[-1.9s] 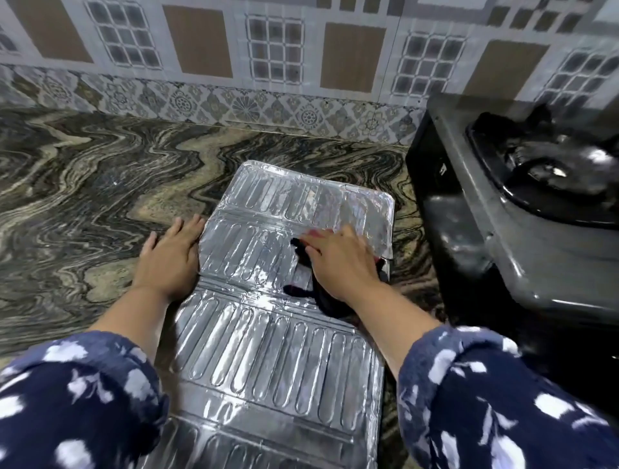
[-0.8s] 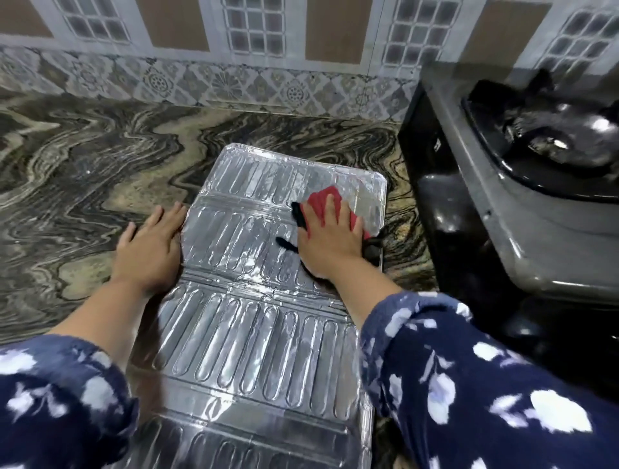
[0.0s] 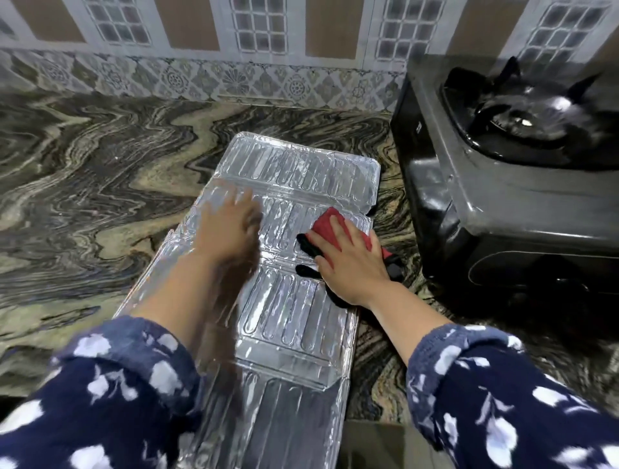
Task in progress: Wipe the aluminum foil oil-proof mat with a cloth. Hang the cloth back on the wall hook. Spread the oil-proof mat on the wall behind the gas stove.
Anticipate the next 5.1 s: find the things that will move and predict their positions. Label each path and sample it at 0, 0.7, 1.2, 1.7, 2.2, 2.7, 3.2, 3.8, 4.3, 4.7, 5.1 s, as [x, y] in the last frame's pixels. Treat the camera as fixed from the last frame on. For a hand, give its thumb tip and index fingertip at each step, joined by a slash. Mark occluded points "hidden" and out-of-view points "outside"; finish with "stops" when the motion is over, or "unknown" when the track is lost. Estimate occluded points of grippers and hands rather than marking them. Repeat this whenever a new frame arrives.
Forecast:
red cloth with black trim: [340, 242] [364, 283] [372, 296] [358, 261] [348, 110] outside outside outside stops
aluminum foil oil-proof mat: [259, 324] [259, 324] [259, 324] [259, 324] [259, 324] [259, 324] [259, 324] [259, 324] [213, 342] [187, 392] [187, 407]
left hand: [253, 217]/[255, 190] [297, 244]/[298, 220] [356, 269]/[340, 255] [316, 227]/[329, 207] [282, 70]/[317, 58] outside outside outside [117, 271]/[132, 249] [42, 373]/[25, 350] [45, 391]/[16, 386]
right hand: [317, 254]/[310, 228] [347, 302]/[327, 275] [392, 291]/[381, 264] [374, 243]/[359, 237] [376, 74]/[340, 75] outside outside outside [180, 245]/[172, 235] [108, 291]/[95, 283] [115, 291]/[111, 290]

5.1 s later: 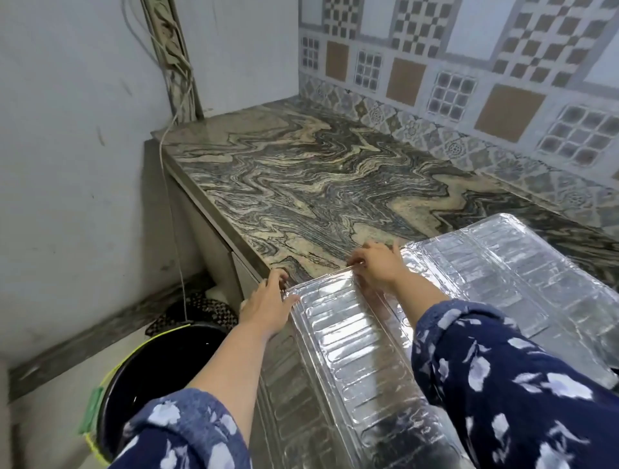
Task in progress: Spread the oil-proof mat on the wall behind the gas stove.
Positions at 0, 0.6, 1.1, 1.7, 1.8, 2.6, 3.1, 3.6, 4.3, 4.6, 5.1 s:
aluminum foil oil-proof mat: [363, 372] [365, 363] [360, 348] [324, 298] [323, 290] outside outside outside outside outside outside
left hand: [299, 293]/[288, 279] [296, 226]/[298, 211] [266, 134]/[272, 133] [235, 137]/[253, 132] [236, 135]/[252, 131] outside outside outside outside outside outside
right hand: [354, 265]/[349, 262] [364, 212]/[363, 210] [374, 129]/[368, 128] [423, 142]/[411, 134] [427, 142]/[414, 136] outside outside unknown

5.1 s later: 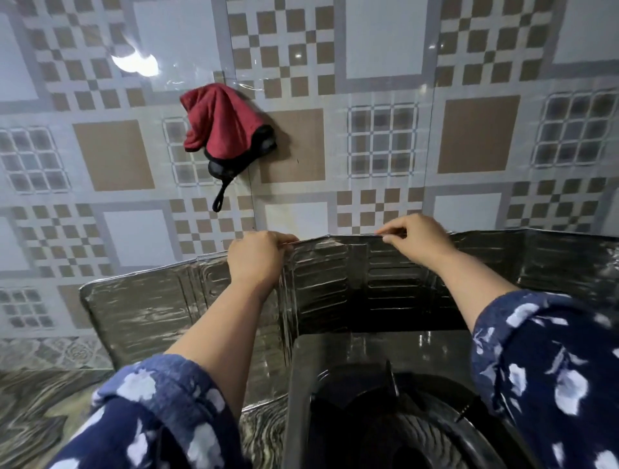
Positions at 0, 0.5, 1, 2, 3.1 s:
aluminum foil oil-proof mat: [363, 288] [346, 292] [338, 295] [347, 293] [345, 299]
left hand: [288, 242]/[293, 236] [263, 243]/[273, 238] [251, 250]/[271, 241] [274, 253]/[274, 239] [279, 247]/[281, 234]
right hand: [383, 236]/[374, 232] [320, 235]/[317, 234] [319, 231]/[315, 239] [321, 229]/[315, 233] [316, 236]/[307, 235]

